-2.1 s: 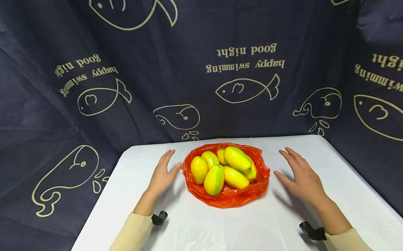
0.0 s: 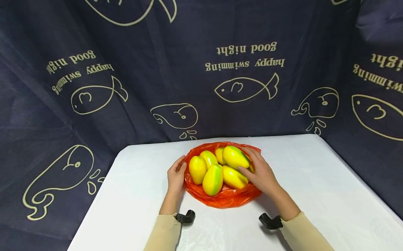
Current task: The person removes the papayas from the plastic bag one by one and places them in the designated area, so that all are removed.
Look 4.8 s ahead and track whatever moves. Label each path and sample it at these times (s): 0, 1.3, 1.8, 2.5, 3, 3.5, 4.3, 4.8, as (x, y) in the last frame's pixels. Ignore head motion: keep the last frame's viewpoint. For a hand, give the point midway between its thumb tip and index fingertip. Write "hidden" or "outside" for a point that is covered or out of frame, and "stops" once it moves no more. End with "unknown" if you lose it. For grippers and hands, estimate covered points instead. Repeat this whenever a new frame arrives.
yellow-green papaya: (236, 157) (236, 157) (247, 152) (270, 147) (278, 150) (280, 153) (279, 154) (277, 156)
right hand: (241, 159) (238, 157) (249, 153) (274, 147) (283, 150) (285, 154) (284, 155) (283, 157)

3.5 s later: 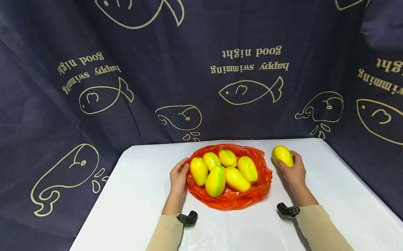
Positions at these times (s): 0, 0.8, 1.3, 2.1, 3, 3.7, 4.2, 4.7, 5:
right hand: (289, 157) (288, 158) (287, 160) (288, 151) (243, 158) (222, 172) (218, 174) stops

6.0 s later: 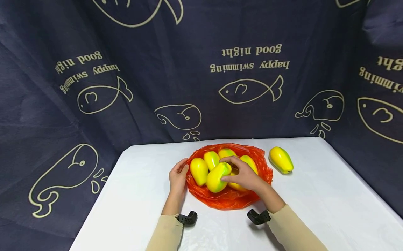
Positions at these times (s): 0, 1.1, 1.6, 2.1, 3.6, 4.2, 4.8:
yellow-green papaya: (219, 177) (243, 165) (259, 158) (279, 150) (302, 158) stops
right hand: (221, 170) (251, 164) (269, 160) (289, 156) (312, 163) stops

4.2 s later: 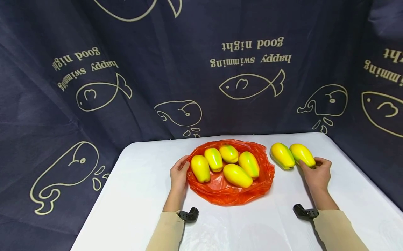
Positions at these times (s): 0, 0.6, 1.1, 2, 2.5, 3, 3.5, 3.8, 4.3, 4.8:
right hand: (313, 161) (313, 159) (317, 157) (276, 144) (254, 155) (243, 162) (237, 168) (234, 171) stops

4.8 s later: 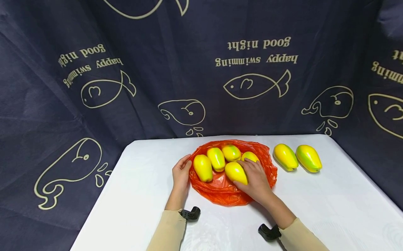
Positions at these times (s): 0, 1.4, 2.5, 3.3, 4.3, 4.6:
yellow-green papaya: (237, 174) (268, 160) (315, 172) (332, 180) (331, 182) (330, 183)
right hand: (236, 173) (270, 158) (319, 170) (339, 177) stops

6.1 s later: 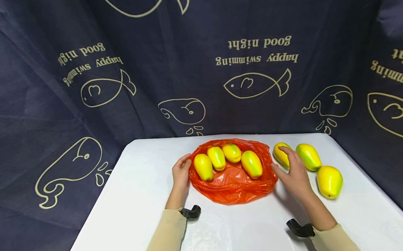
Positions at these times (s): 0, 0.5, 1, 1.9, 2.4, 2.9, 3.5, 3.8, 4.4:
yellow-green papaya: (252, 165) (252, 165) (251, 164) (251, 163) (252, 161) (260, 158) (278, 162) (290, 167) (301, 177)
right hand: (278, 157) (260, 156) (254, 157) (253, 160) (254, 159) (262, 156) (280, 159) (293, 164) (303, 174)

